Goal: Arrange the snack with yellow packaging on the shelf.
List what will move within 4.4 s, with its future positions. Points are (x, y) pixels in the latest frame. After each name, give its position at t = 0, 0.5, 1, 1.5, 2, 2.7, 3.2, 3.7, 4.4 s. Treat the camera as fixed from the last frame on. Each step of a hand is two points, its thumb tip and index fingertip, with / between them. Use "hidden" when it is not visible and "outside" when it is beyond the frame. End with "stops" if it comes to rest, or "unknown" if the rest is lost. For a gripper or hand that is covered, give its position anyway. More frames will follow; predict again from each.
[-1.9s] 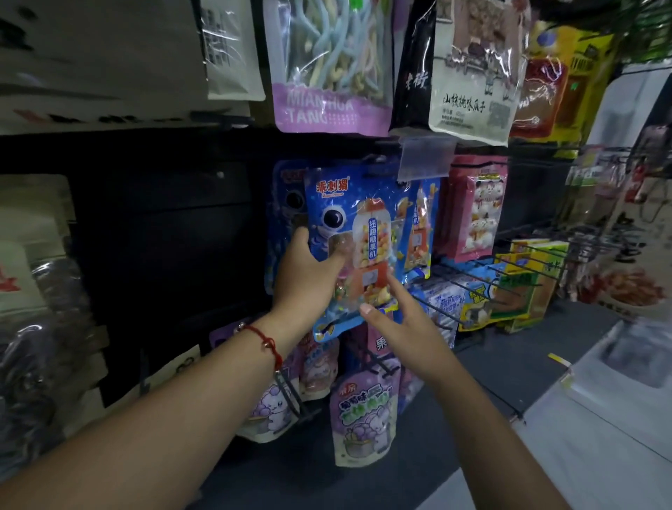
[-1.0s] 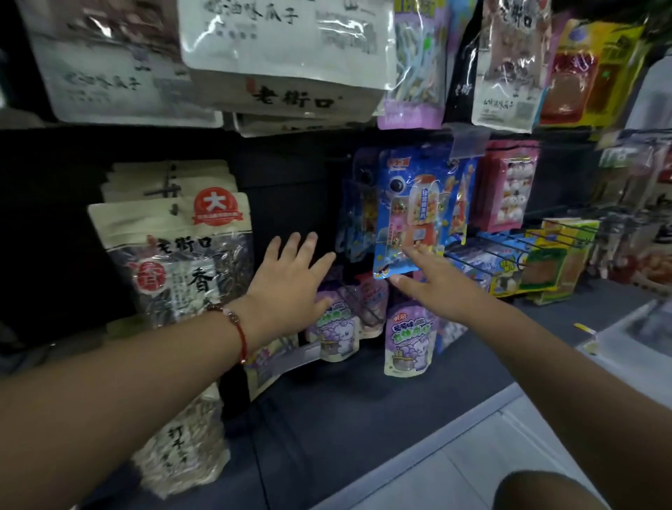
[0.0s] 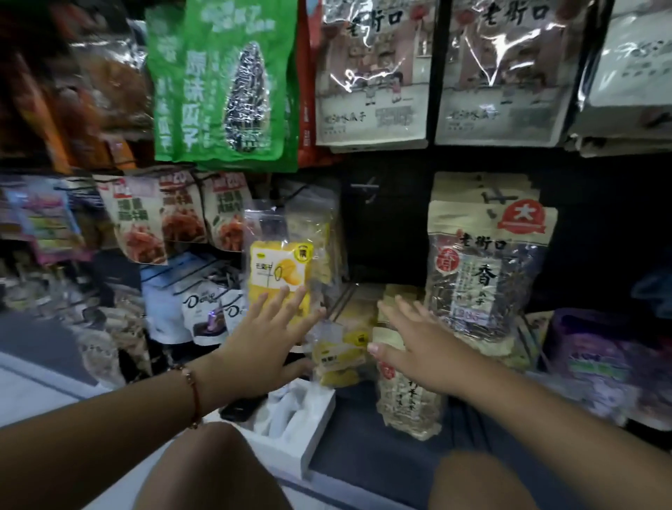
yellow dried mango bag: (279, 271) (279, 271) (282, 262) (275, 263) (272, 270) (256, 334) (287, 385) (299, 412) (295, 404)
left hand: (310, 363)/(307, 317) (255, 332)/(256, 288) (243, 307)/(257, 278) (252, 259)/(234, 228) (261, 276)/(248, 276) (238, 313)/(246, 310) (268, 357)/(260, 359) (291, 371)/(296, 372) (302, 366)/(304, 371)
right hand: (367, 342)/(376, 296) (294, 286)/(319, 241) (287, 274)/(304, 257) (291, 268)/(294, 265) (289, 265)/(293, 262) (281, 335)/(284, 326) (309, 398)/(313, 388) (319, 417)/(324, 408) (345, 340)/(345, 333)

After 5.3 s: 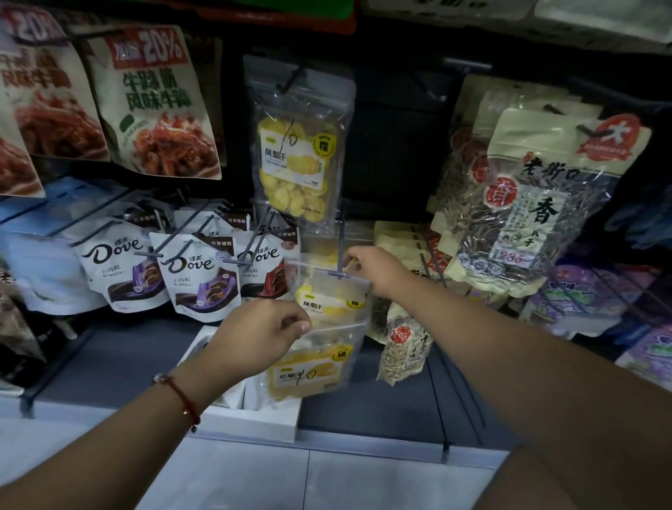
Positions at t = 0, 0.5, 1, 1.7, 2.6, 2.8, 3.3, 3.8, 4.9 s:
yellow dried mango bag: (310, 366) (296, 376) (266, 386) (294, 344) (347, 329) (347, 334) (322, 317) (328, 304) (324, 309)
yellow dried pineapple bag: (331, 298) (331, 298) (345, 340) (363, 303) (430, 325) (437, 324) (441, 343) (413, 327) (306, 276)
left hand: (306, 321)/(308, 327) (294, 323)/(297, 327) (267, 333)/(269, 338) (305, 299)/(306, 299) (339, 278)/(342, 276) (340, 280)/(342, 272) (329, 271)/(331, 269) (332, 257)/(331, 252) (292, 297)/(286, 269)
right hand: (355, 281)/(346, 271) (366, 294)/(345, 279) (359, 300)/(363, 301) (368, 253)/(368, 255) (441, 277)/(440, 281) (447, 272)/(446, 277) (474, 269)/(470, 271) (436, 293)/(437, 296) (330, 174)/(330, 180)

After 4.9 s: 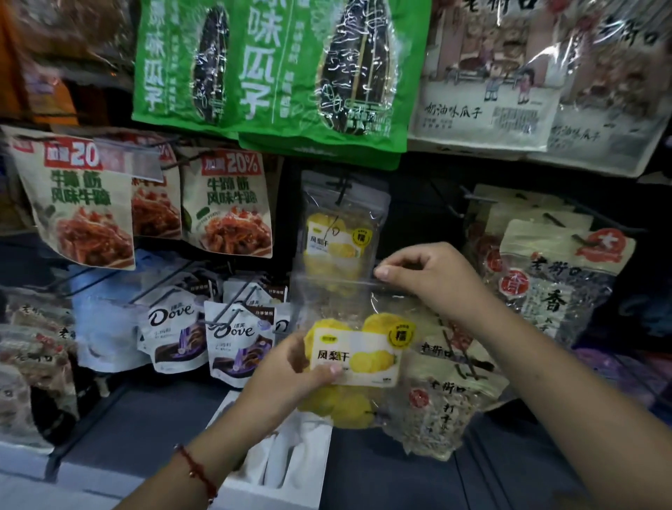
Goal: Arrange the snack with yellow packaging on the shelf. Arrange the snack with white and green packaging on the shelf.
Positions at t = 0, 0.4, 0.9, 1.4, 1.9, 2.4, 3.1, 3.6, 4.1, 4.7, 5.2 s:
yellow dried pineapple bag: (352, 352) (330, 302) (329, 290) (335, 277) (341, 271) (336, 273) (339, 254) stops
white and green beef tendon snack pouch: (79, 200) (79, 200) (79, 200) (79, 200) (79, 200) (79, 200) (79, 200) (70, 200) (85, 203) outside (14, 312)
left hand: (339, 370)/(332, 344) (319, 321)/(310, 304) (315, 301)/(309, 287) (326, 269)/(316, 271) (327, 270)/(312, 272) (301, 291)/(278, 249) (173, 311)/(146, 242) (65, 272)/(28, 207) (48, 286)/(16, 238) outside outside
right hand: (376, 270)/(375, 274) (341, 221)/(346, 225) (335, 207)/(351, 212) (352, 220)/(375, 201) (350, 253)/(381, 213) (351, 275)/(379, 226) (224, 292)/(234, 236) (91, 224)/(148, 200) (93, 202)/(105, 198) outside (59, 285)/(61, 276)

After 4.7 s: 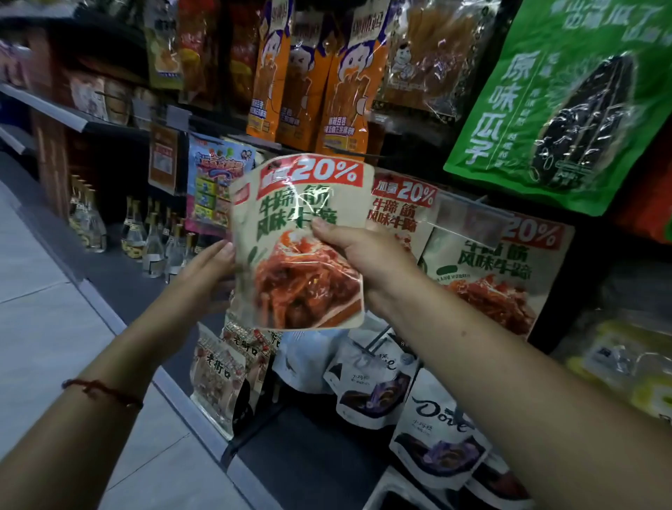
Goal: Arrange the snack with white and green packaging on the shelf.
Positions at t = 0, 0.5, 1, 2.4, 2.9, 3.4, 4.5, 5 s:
white and green beef tendon snack pouch: (302, 242) (314, 342) (396, 385) (463, 306) (478, 299) (470, 277) (476, 283) (476, 283)
clear plastic price tag holder: (469, 219) (469, 219) (469, 219) (463, 204) (480, 186) (475, 192) hidden (471, 217)
left hand: (240, 249)/(247, 247) (252, 281)/(240, 266) (361, 309)/(359, 293) (447, 227)/(447, 233) (457, 215)/(461, 217) (463, 216)/(451, 212) (567, 151)/(560, 78) outside
right hand: (307, 231)/(314, 230) (361, 332)/(356, 319) (438, 376)/(434, 366) (497, 219)/(487, 188) (516, 197)/(496, 211) (514, 207)/(501, 192) (615, 197)/(586, 145) unknown

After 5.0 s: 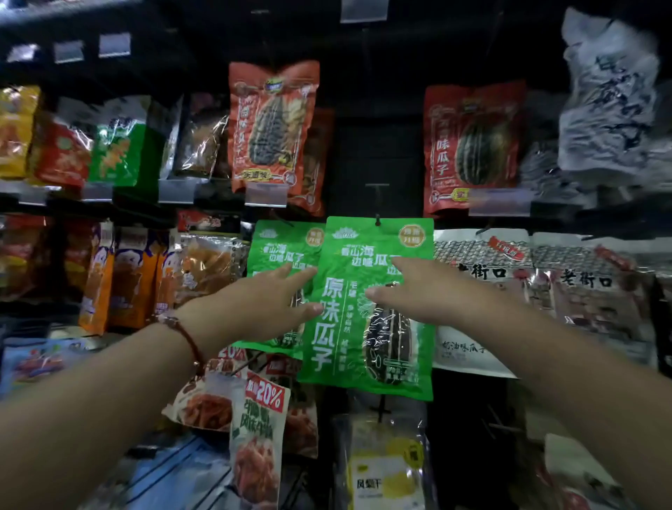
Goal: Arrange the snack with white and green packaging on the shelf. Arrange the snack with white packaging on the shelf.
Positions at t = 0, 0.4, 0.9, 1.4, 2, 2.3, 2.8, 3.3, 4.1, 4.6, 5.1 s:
green sunflower seed bag: (370, 305) (366, 312) (389, 316) (360, 363) (265, 337) (261, 313) (270, 312) (263, 310) (272, 298) (272, 286) (272, 286)
left hand: (324, 307)/(317, 263) (350, 293)/(338, 254) (363, 301)/(338, 238) (330, 288)/(297, 277) (251, 281)/(236, 305) (247, 252)/(231, 266) (250, 251)/(236, 268) (245, 260)/(235, 272) (255, 265)/(244, 271) (291, 283)/(274, 241) (421, 371)/(411, 304)
right hand: (362, 288)/(388, 254) (405, 259)/(420, 258) (405, 228)/(413, 235) (375, 255)/(384, 257) (285, 240)/(297, 246) (277, 222)/(295, 233) (286, 229)/(296, 236) (284, 251)/(306, 240) (276, 303)/(297, 249) (310, 324)/(308, 266) (483, 366)/(479, 302)

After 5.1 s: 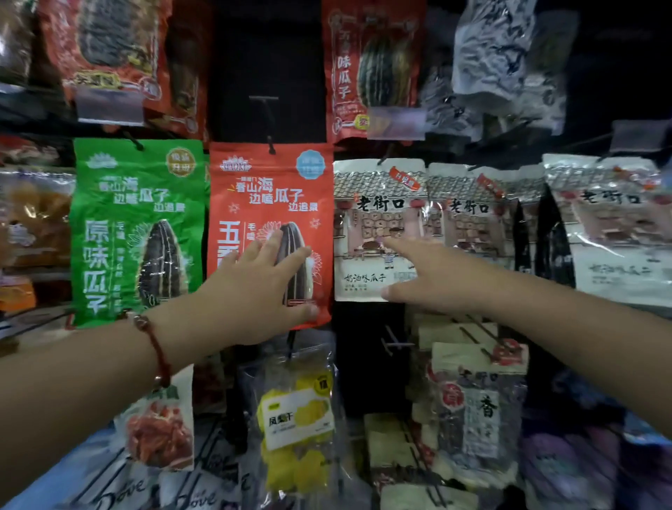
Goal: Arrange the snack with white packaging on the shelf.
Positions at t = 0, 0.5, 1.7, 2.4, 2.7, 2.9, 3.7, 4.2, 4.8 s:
white illustrated sunflower seed bag: (614, 231) (614, 231) outside (521, 301) (466, 318) (418, 304) (397, 230) (400, 242) (402, 239)
left hand: (321, 306)/(310, 239) (454, 302)/(440, 231) (663, 221)/(624, 194) (456, 225)/(441, 232) (412, 231)/(399, 233) (395, 213)/(386, 219) (389, 139)/(380, 144) (383, 151)/(376, 161) (375, 184)/(373, 162)
right hand: (379, 292)/(378, 230) (539, 283)/(527, 222) outside (559, 301)/(556, 257) (503, 316)/(492, 264) (452, 286)/(445, 268) (410, 146)/(411, 154) (408, 162)/(412, 170) (427, 196)/(432, 188)

